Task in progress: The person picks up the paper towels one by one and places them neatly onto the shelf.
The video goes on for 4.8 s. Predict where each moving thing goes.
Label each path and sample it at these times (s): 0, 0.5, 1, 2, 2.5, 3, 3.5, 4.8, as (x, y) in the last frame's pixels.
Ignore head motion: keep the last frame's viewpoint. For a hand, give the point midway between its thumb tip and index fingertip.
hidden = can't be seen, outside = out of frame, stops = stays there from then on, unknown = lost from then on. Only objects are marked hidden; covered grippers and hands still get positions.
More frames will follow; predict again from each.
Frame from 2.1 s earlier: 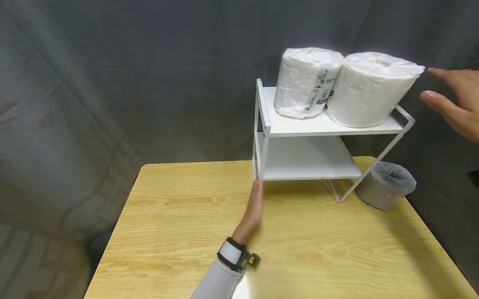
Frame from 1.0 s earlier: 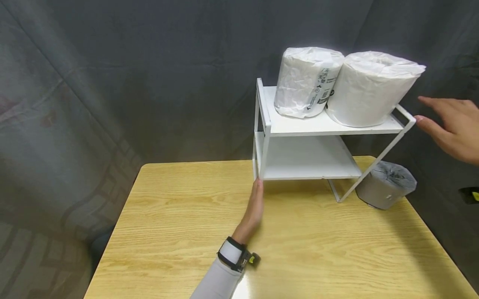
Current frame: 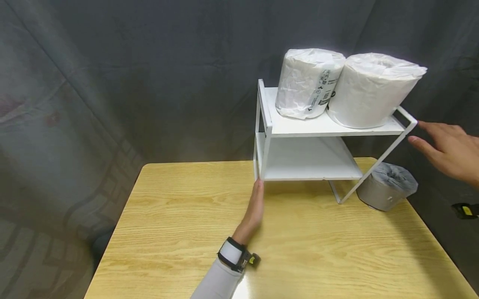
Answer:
right hand: (426, 125) (419, 135) (413, 142) (405, 154) (401, 161) (397, 165) (394, 169) (389, 178)

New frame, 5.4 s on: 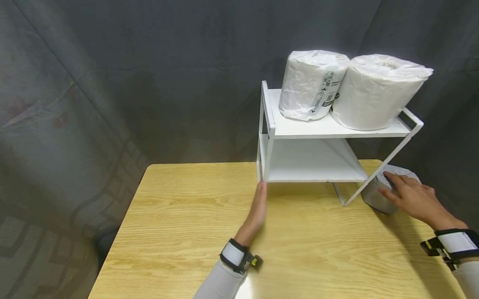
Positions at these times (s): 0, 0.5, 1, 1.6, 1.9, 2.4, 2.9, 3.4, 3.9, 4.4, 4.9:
white wrapped paper roll: (390, 189) (390, 189) (390, 190) (390, 190) (390, 189) (391, 190) (391, 192) (392, 195) (392, 200) (393, 203) (392, 207)
right hand: (390, 182) (387, 182) (388, 183) (388, 183) (387, 183) (388, 184) (390, 187) (391, 190) (392, 194) (391, 198) (391, 203)

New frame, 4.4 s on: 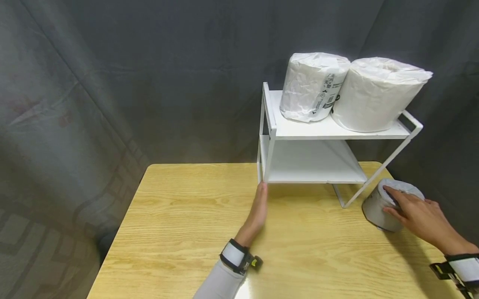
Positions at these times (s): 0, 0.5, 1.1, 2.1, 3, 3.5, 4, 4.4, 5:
white wrapped paper roll: (392, 205) (392, 209) (391, 213) (391, 220) (385, 223) (381, 222) (377, 216) (370, 203) (357, 184)
right hand: (390, 200) (390, 205) (389, 209) (386, 217) (378, 222) (376, 224) (375, 219) (368, 207) (355, 187)

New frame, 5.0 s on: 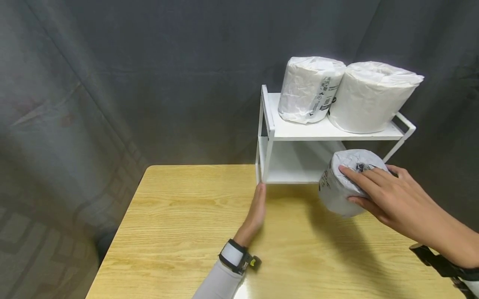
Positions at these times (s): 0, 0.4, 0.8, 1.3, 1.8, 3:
white wrapped paper roll: (352, 183) (343, 174) (337, 167) (329, 162) (324, 159) (321, 154)
right hand: (351, 186) (343, 173) (335, 163) (328, 158) (326, 152) (325, 146)

